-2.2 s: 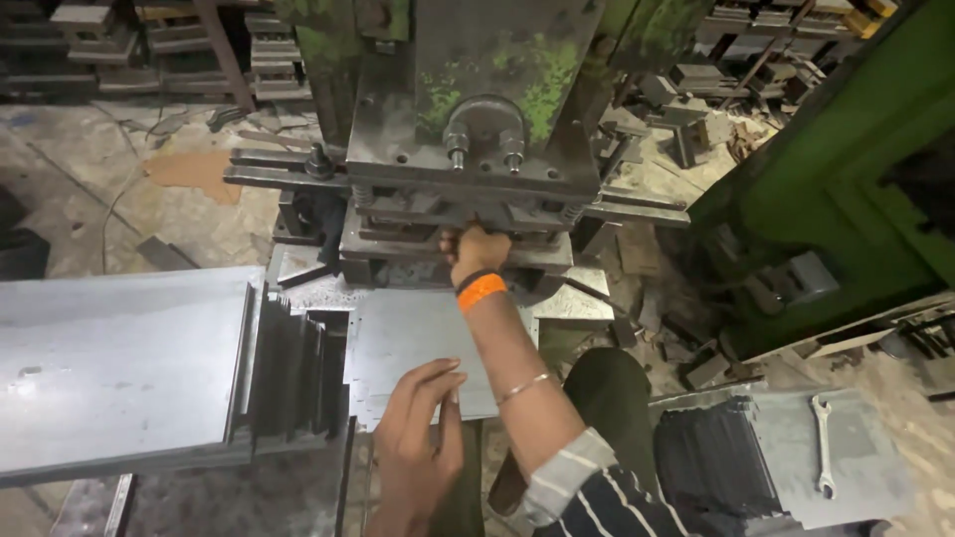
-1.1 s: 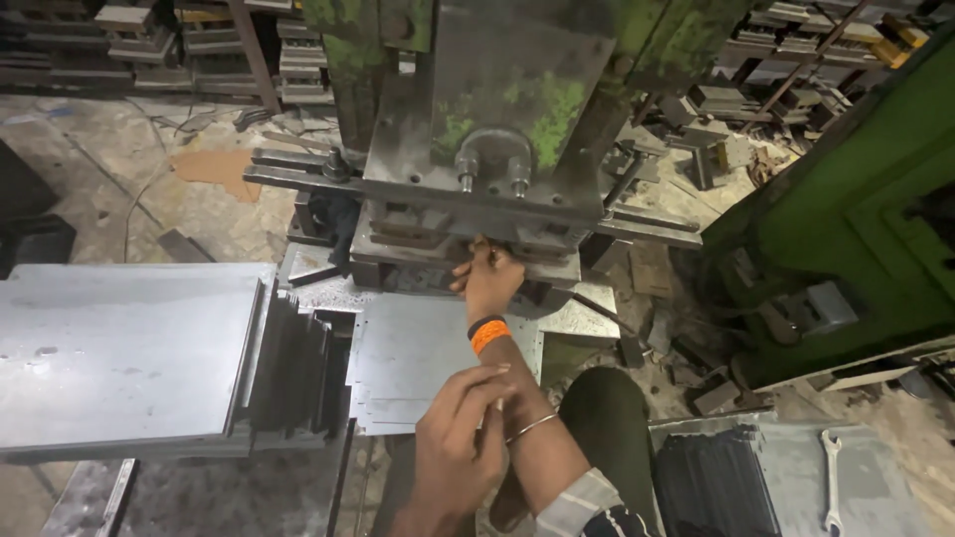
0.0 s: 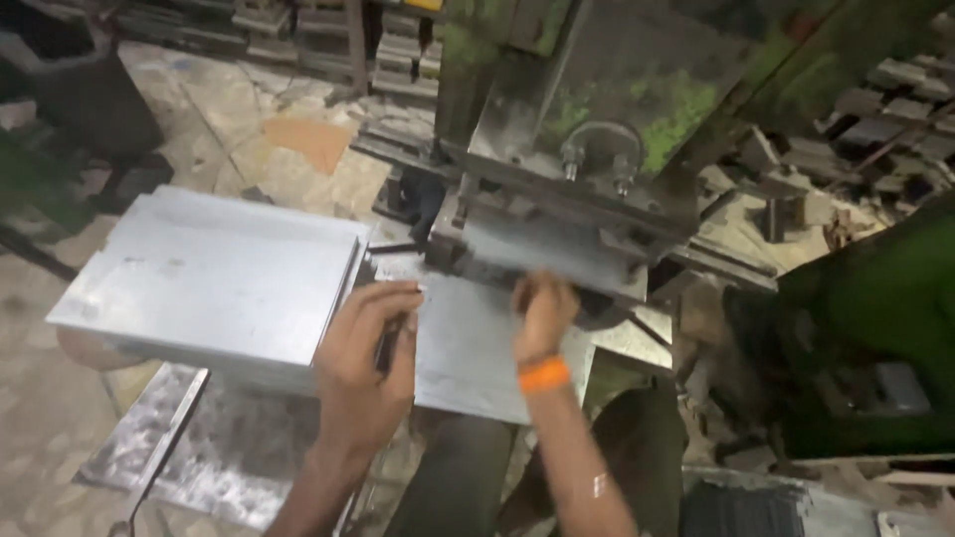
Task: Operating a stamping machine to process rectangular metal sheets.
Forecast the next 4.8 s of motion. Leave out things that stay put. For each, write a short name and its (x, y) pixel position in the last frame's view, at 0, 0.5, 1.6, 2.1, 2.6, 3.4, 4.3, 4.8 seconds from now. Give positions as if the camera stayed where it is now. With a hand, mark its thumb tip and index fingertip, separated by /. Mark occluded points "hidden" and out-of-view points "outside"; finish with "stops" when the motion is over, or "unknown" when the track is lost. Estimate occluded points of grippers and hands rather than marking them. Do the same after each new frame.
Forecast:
grey rectangular metal sheet: (546, 251) (537, 340) (492, 355) stops
grey rectangular metal sheet: (212, 277) (212, 277) (233, 278) (250, 273) (250, 271) (239, 253) (252, 238) (244, 236)
left hand: (413, 328)/(418, 303) (443, 342)/(420, 306) (331, 266)/(272, 227) (174, 236)/(86, 222) (154, 210)/(108, 240) (120, 188)/(78, 195) (134, 180)/(110, 177) (130, 178)/(97, 178)
right hand: (545, 274)/(534, 280) (535, 382)/(529, 374) (431, 352)/(405, 360) (358, 309)/(372, 310) (335, 307)/(377, 270) (328, 302)/(383, 269) (370, 228)/(374, 230) (367, 222)/(376, 224)

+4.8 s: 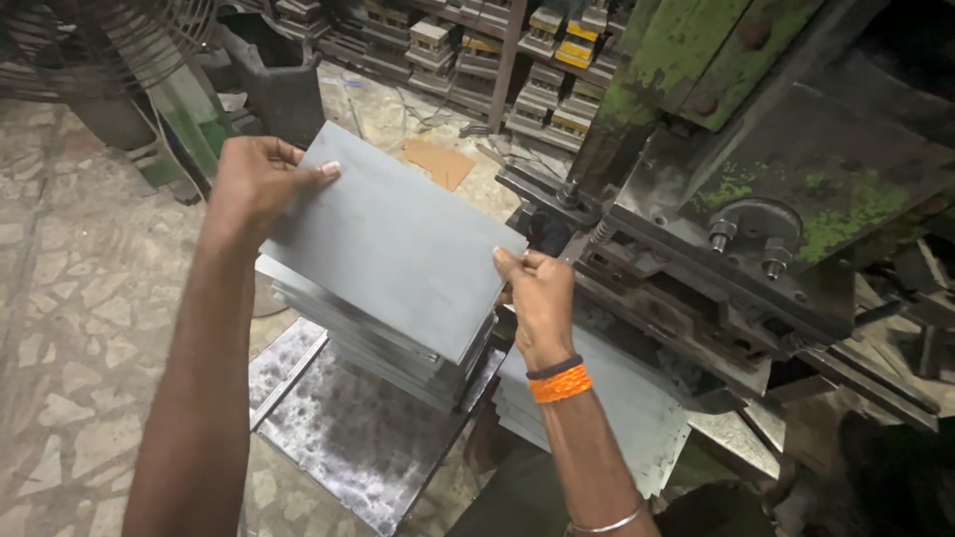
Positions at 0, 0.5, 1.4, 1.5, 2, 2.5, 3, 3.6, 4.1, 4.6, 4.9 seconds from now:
grey rectangular metal sheet: (394, 242) (374, 257) (647, 391) (667, 377) (694, 307) (704, 307) (710, 303) (707, 300) (683, 312) (687, 325) (672, 324)
left hand: (334, 177)/(309, 172) (305, 196)/(275, 203) (534, 367)/(529, 358) (548, 347)/(544, 332) (550, 400)/(558, 390) (586, 410)/(590, 403) (587, 410)/(591, 404) (625, 364)/(632, 367) (615, 364)/(618, 363) (460, 203)/(454, 187) (443, 254)/(446, 233)
right hand: (500, 253)/(505, 257) (447, 319)/(457, 295) (658, 445)/(680, 471) (662, 431)/(677, 454) (677, 311)/(667, 313) (691, 310)/(670, 321) (680, 318)/(664, 326) (673, 316)/(659, 324) (672, 323)/(670, 322) (644, 352)/(629, 347) (668, 340)/(652, 346)

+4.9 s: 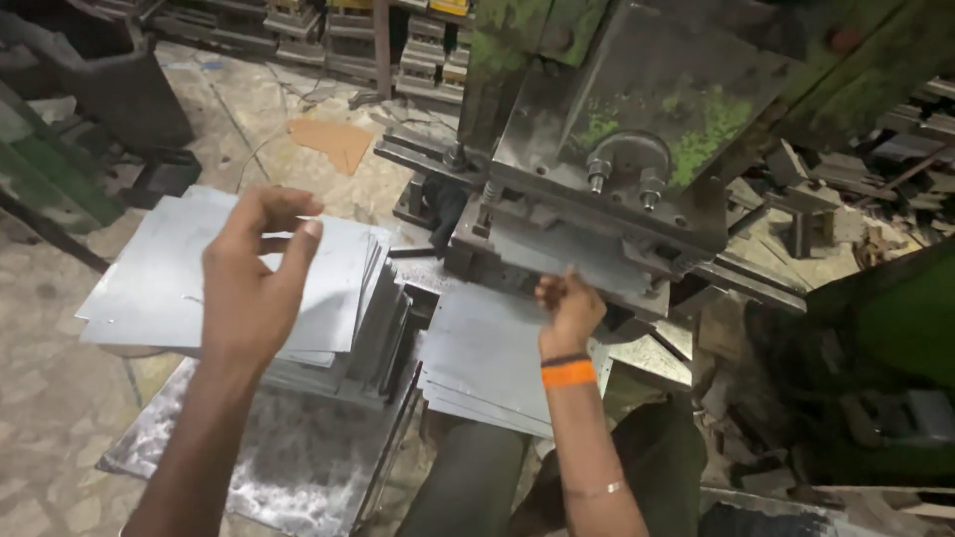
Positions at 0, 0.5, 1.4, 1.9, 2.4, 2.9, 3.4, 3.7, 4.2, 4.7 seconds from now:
grey rectangular metal sheet: (570, 254) (538, 352) (558, 340) stops
grey rectangular metal sheet: (216, 280) (216, 280) (429, 319) (544, 340) (588, 256) (597, 234) (598, 233) (594, 237) (589, 241) (566, 300)
left hand: (314, 229)/(310, 207) (196, 171)/(185, 147) (389, 308)/(333, 251) (477, 385)/(479, 365) (489, 303)/(506, 303) (522, 354)/(532, 356) (521, 361)/(534, 358) (515, 357)/(527, 356) stops
right hand: (578, 269)/(565, 278) (540, 395)/(522, 409) (525, 374)/(522, 357) (592, 401)/(593, 397) (584, 275)/(588, 282) (589, 253)/(576, 251) (591, 254)/(579, 264) (589, 260)/(576, 268) (588, 255)/(577, 259) (556, 350)/(544, 351)

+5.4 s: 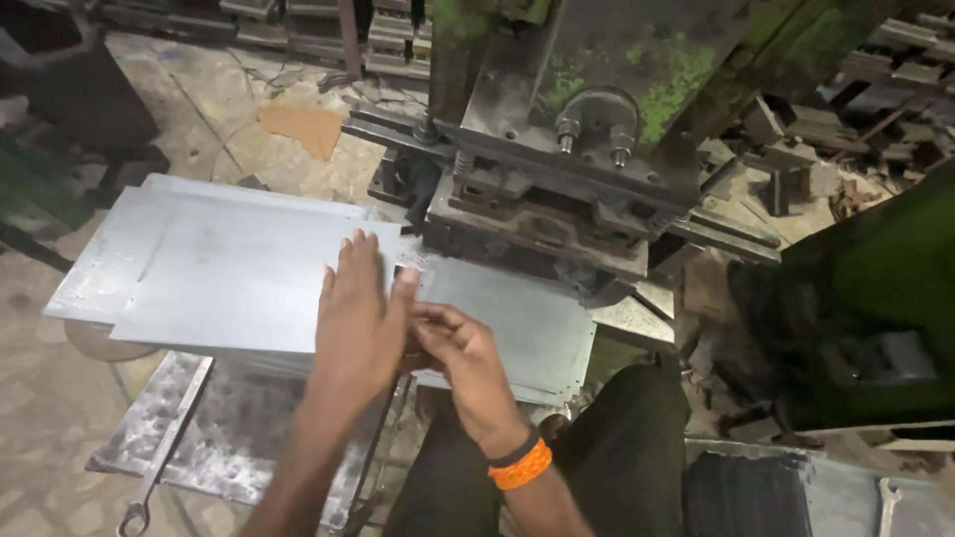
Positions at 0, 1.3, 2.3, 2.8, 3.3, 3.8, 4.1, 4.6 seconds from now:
grey rectangular metal sheet: (261, 274) (536, 276) (538, 213) (548, 209) (544, 210) (545, 213) (543, 211) (555, 230)
left hand: (407, 277)/(369, 240) (474, 312)/(472, 296) (503, 340)/(517, 334) (499, 329)/(511, 326) (502, 319)/(511, 320) (497, 328)/(502, 315) (494, 327)/(498, 317) (440, 284)/(446, 281)
right hand: (419, 334)/(406, 310) (596, 319)/(598, 331) (546, 225)/(544, 218) (557, 219)/(544, 229) (554, 225)/(540, 235) (551, 221)/(542, 228) (554, 223)/(547, 221) (552, 258)/(543, 258)

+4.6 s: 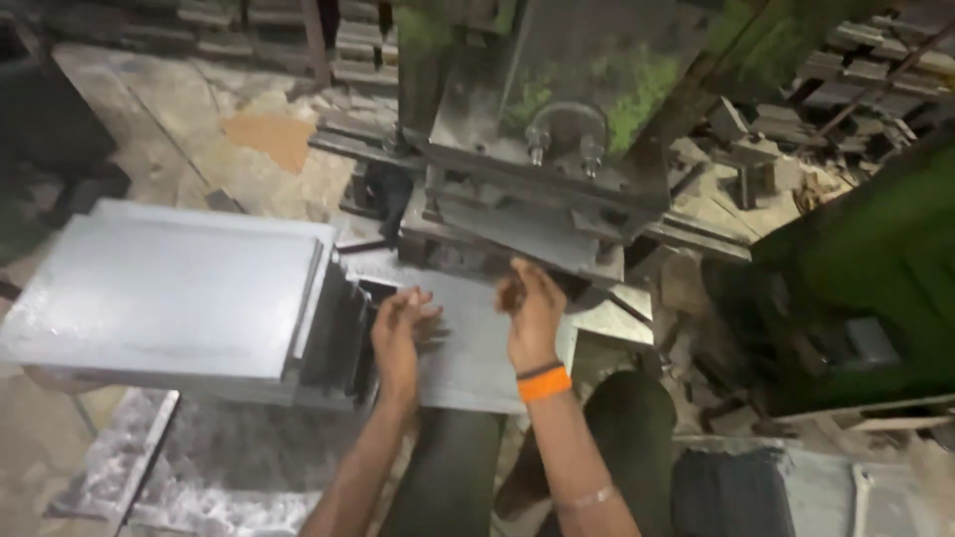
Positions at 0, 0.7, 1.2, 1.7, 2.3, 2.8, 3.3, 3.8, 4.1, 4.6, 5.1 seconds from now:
grey rectangular metal sheet: (472, 343) (472, 343) (472, 343) (472, 343) (472, 343) (472, 348) (463, 319) (480, 358) hidden hidden hidden
grey rectangular metal sheet: (525, 233) (523, 210) (506, 233) (502, 296) (541, 341) (641, 314) (453, 385) (466, 366) (498, 328) (482, 351) (483, 358)
left hand: (411, 298)/(416, 294) (445, 330)/(446, 319) (417, 301)/(421, 292) (402, 312)/(416, 293) (458, 349)/(443, 324) (427, 363)/(365, 328) (330, 397)/(362, 416) (396, 407)/(391, 389) (407, 349)/(396, 344) (406, 354)/(399, 346) (419, 352)/(413, 337)
right hand: (521, 263)/(513, 263) (536, 222)/(535, 220) (533, 240)/(515, 255) (517, 333)/(521, 362) (561, 395)/(560, 380) (655, 368)/(651, 394) (472, 424)/(454, 398) (562, 358)/(577, 322) (593, 331)/(593, 330) (581, 333)/(580, 336) (581, 339)/(573, 341)

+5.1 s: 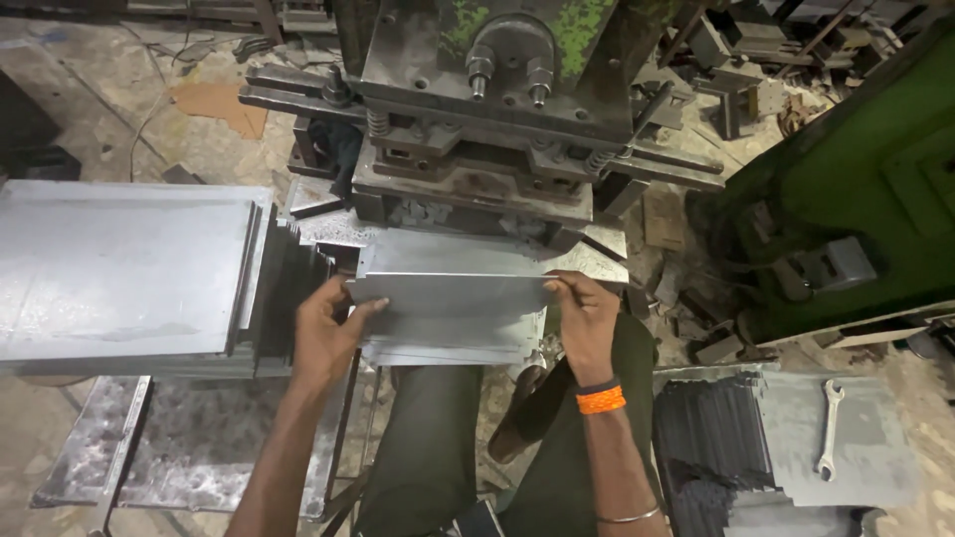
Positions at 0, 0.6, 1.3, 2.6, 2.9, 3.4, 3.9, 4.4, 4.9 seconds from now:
grey rectangular metal sheet: (452, 307) (452, 313) (454, 317) (459, 343) (458, 371) (462, 380) (470, 376) (482, 389) (482, 396)
left hand: (386, 306)/(378, 292) (379, 301)/(381, 293) (372, 305)/(378, 294) (365, 323)/(363, 278) (342, 348)/(368, 274) (356, 360)/(371, 280) (357, 327)/(382, 273) (312, 314)/(406, 288) (378, 330)/(398, 295)
right hand: (552, 280)/(544, 283) (552, 282)/(539, 288) (563, 276)/(547, 300) (568, 322)/(576, 266) (570, 343)/(563, 290) (575, 339)/(561, 306) (656, 311)/(570, 303) (653, 326)/(578, 316) (663, 334)/(583, 322)

